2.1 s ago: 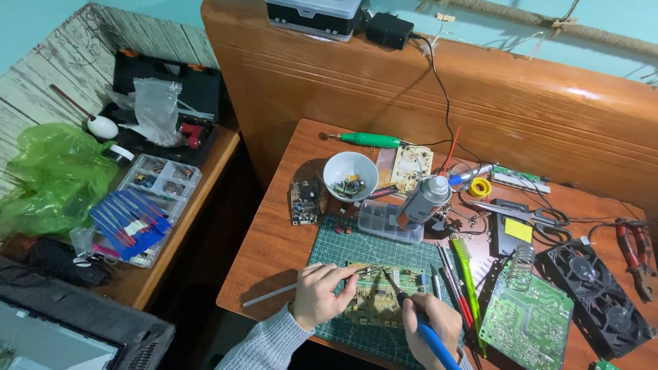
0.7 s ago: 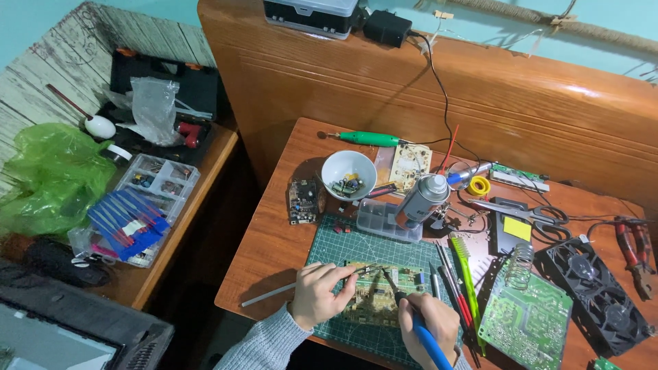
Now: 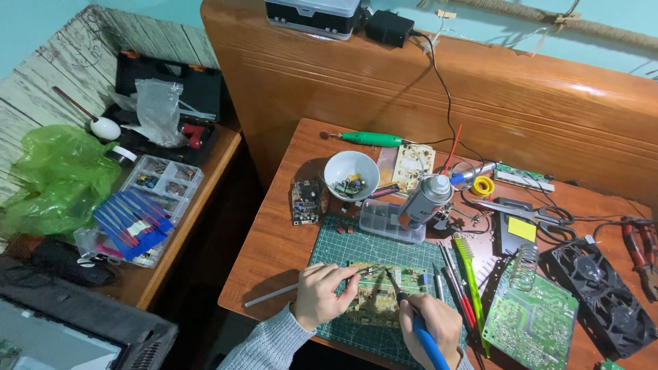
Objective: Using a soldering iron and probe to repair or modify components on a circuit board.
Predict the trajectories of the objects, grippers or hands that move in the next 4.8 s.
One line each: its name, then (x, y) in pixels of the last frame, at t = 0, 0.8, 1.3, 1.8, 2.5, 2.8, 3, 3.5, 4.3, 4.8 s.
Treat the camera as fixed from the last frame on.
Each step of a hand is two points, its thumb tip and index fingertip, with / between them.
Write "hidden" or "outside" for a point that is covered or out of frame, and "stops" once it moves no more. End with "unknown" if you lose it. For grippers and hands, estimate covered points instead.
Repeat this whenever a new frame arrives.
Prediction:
blue soldering iron: (418, 324) (420, 324) (424, 325) (422, 323) (462, 333) stops
black curved tweezers: (357, 271) (357, 271) (358, 272) (357, 271) (370, 282) hidden hidden hidden hidden hidden
left hand: (359, 275)/(358, 270) (359, 276)/(358, 269) (359, 275)/(359, 270) (359, 275)/(358, 271) (367, 282)/(366, 279) (383, 302)/(378, 305) (392, 304)/(385, 313) (387, 302)/(380, 313) (384, 307)/(378, 320) (387, 309)/(378, 320)
right hand: (404, 300)/(406, 308) (403, 303)/(406, 309) (408, 302)/(410, 309) (405, 304)/(408, 308) (478, 334)/(465, 323) (475, 333)/(459, 323) (475, 329)/(460, 319) (475, 325)/(465, 317) (470, 324)/(464, 318) (466, 321)/(461, 316)

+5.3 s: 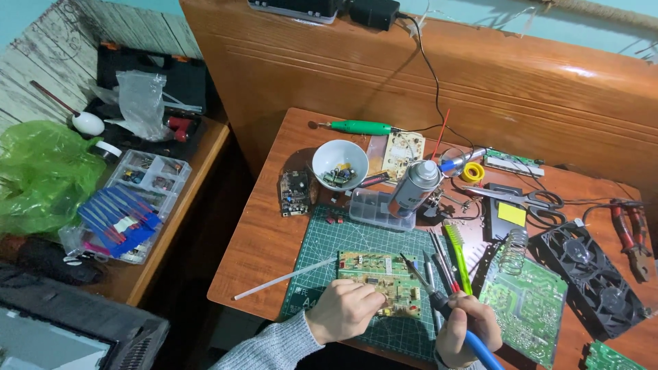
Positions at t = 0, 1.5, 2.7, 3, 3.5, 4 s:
blue soldering iron: (454, 320) (434, 311) (431, 313) (431, 314) (426, 317) (423, 316)
black curved tweezers: hidden (357, 273) (350, 268) (349, 268) (349, 269) (345, 262)
left hand: (384, 299)/(372, 308) (352, 277)/(351, 278) (347, 274)/(348, 269) (348, 273)/(348, 269) (347, 273)/(348, 268) (344, 268)/(345, 264)
right hand: (460, 308)/(454, 303) (421, 286)/(422, 298) (418, 287)/(417, 297) (418, 288)/(416, 299) (414, 293)/(412, 304) (407, 293)/(407, 300)

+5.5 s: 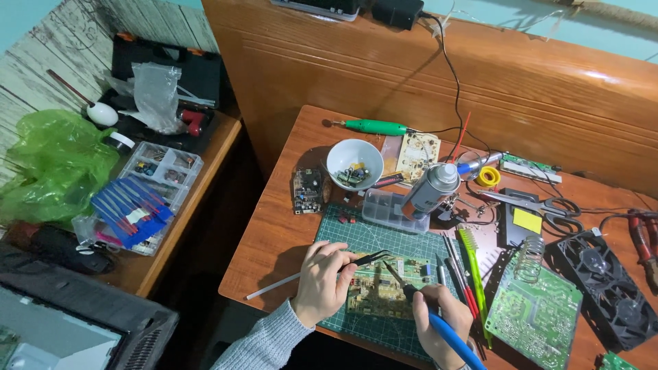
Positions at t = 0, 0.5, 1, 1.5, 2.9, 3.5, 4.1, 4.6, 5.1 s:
blue soldering iron: (434, 319) (432, 323) (427, 320) (432, 319) (438, 320) (466, 331) (467, 331) (476, 329) (469, 328)
left hand: (353, 264)/(349, 268) (355, 266)/(352, 265) (354, 264)/(351, 265) (351, 263)/(346, 262) (353, 266)/(347, 267) (385, 295)/(378, 297) (401, 302)/(386, 306) (391, 294)/(385, 304) (393, 297)/(385, 305)
right hand: (418, 293)/(418, 297) (418, 298)/(417, 305) (411, 298)/(411, 303) (415, 295)/(416, 301) (425, 298)/(423, 303) (468, 320)/(461, 318) (474, 321)/(466, 314) (483, 320)/(476, 314) (475, 318)/(467, 310)

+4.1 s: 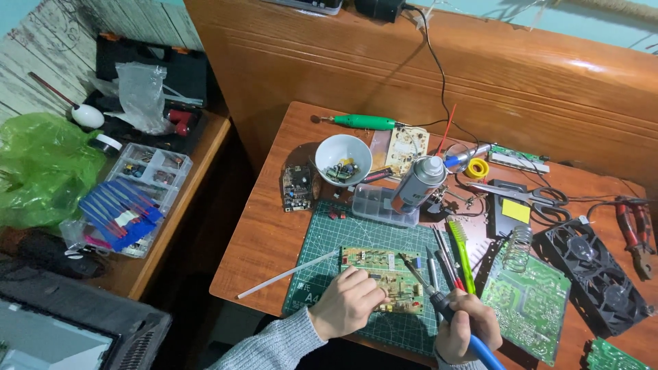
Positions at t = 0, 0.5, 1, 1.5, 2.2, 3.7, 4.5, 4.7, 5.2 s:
blue soldering iron: (456, 323) (465, 321) (458, 320) (458, 316) (457, 281) (455, 284) stops
left hand: (391, 297)/(377, 301) (381, 289)/(375, 299) (384, 291)/(376, 300) (352, 260)/(349, 258) (360, 260)/(354, 258) (361, 258)/(354, 259) (356, 255)/(351, 262) (359, 259)/(355, 259) (361, 260)/(358, 258)
right hand: (463, 313)/(455, 306) (472, 312)/(465, 306) (464, 309)/(457, 302) (460, 301)/(453, 296) (439, 253)/(437, 269) (438, 258)/(442, 279) stops

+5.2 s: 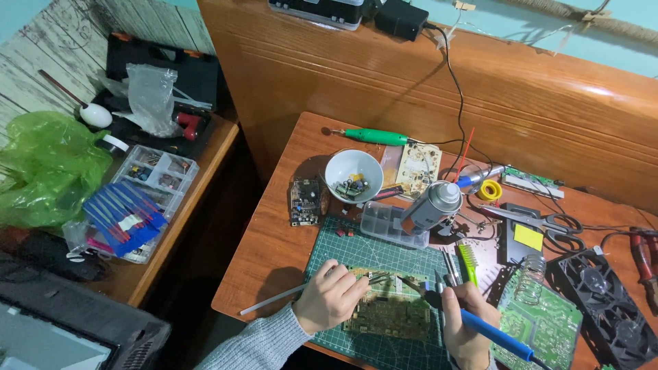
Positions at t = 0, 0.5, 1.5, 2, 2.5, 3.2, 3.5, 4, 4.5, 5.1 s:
left hand: (368, 285)/(366, 281) (368, 284)/(365, 280) (371, 275)/(371, 280) (376, 280)/(371, 284) (369, 276)/(368, 278) (367, 273)/(367, 275) (358, 268)/(364, 273) (370, 274)/(371, 279) stops
right hand: (448, 288)/(449, 307) (448, 288)/(451, 309) (464, 291)/(458, 298) (464, 294)/(457, 300) (464, 293)/(457, 299) (460, 295)/(455, 300) (460, 297)/(455, 302) (460, 298)/(455, 304) (460, 297)/(455, 304) (455, 290)/(452, 303)

